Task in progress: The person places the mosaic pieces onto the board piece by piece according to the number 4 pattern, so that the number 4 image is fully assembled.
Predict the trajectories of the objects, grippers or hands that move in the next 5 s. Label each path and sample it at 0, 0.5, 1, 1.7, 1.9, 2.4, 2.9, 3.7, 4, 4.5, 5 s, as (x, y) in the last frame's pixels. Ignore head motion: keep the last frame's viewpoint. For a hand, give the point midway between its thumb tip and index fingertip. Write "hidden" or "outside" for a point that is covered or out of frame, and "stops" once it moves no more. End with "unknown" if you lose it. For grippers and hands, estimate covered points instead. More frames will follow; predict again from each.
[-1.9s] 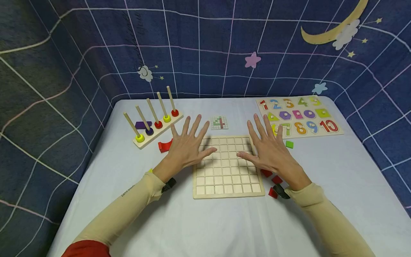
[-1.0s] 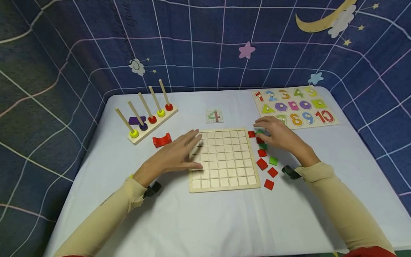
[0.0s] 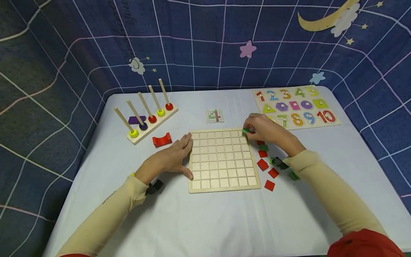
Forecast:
green square mosaic tile: (246, 131) (228, 134) stops
green square mosaic tile: (263, 147) (263, 147) (263, 147) (263, 147) (263, 147) (263, 147) (264, 147) (261, 144) (247, 142) (221, 141) (218, 141)
right hand: (241, 133) (224, 136) (223, 136) (234, 136) (245, 138) (261, 145) (260, 150) (256, 146) (243, 143) (217, 143) (217, 145)

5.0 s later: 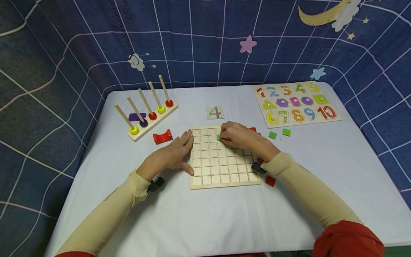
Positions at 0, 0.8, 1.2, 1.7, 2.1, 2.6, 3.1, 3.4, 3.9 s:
lime green square mosaic tile: (275, 157) (275, 157) (275, 157) (275, 156) (274, 156) (255, 150) (226, 148) (215, 144) (213, 145)
right hand: (218, 141) (234, 141) (256, 147) (269, 159) (268, 159) (251, 152) (222, 149) (211, 147) (209, 148)

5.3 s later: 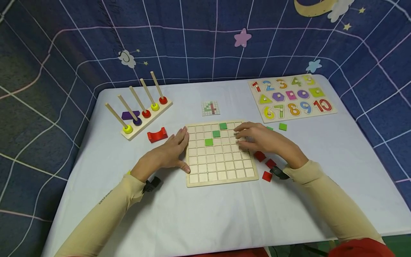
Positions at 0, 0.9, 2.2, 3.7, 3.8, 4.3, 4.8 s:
lime green square mosaic tile: (283, 126) hidden (245, 138) (204, 151) stops
right hand: (234, 142) (268, 131) (239, 139) (198, 156) (198, 156) (214, 149) (250, 140)

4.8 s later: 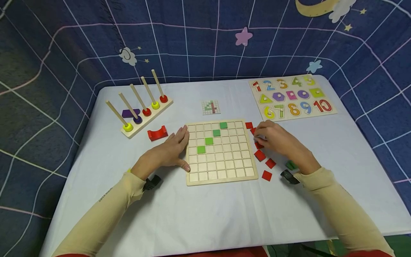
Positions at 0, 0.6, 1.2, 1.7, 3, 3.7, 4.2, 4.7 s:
green square mosaic tile: (270, 131) (272, 131) (260, 131) (219, 149) hidden (201, 158) stops
right hand: (250, 139) (264, 134) (250, 136) (213, 152) (198, 162) (251, 157) (289, 164) (288, 166)

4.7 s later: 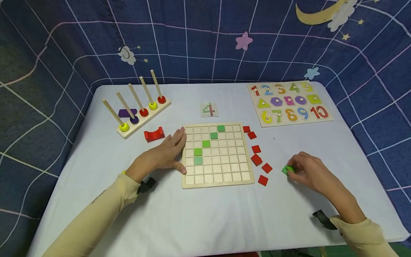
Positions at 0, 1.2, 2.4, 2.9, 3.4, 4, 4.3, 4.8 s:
lime green square mosaic tile: (290, 168) (239, 158) (206, 161) stops
right hand: (284, 171) (234, 162) (204, 163) (207, 168) (238, 171) (275, 174) (281, 176) (279, 173)

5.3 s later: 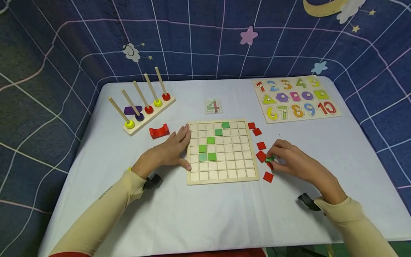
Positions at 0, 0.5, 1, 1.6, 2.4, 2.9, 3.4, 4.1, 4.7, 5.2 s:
green square mosaic tile: (270, 159) (236, 158) (228, 157) (219, 156) stops
red square mosaic tile: (252, 126) (252, 126) (252, 126) (252, 126) (251, 126) (251, 126) (252, 128) (231, 133) (226, 132) (226, 132)
right hand: (265, 163) (233, 159) (218, 159) (219, 161) (244, 132) (246, 130) (248, 130) (227, 134) (222, 135) (221, 135)

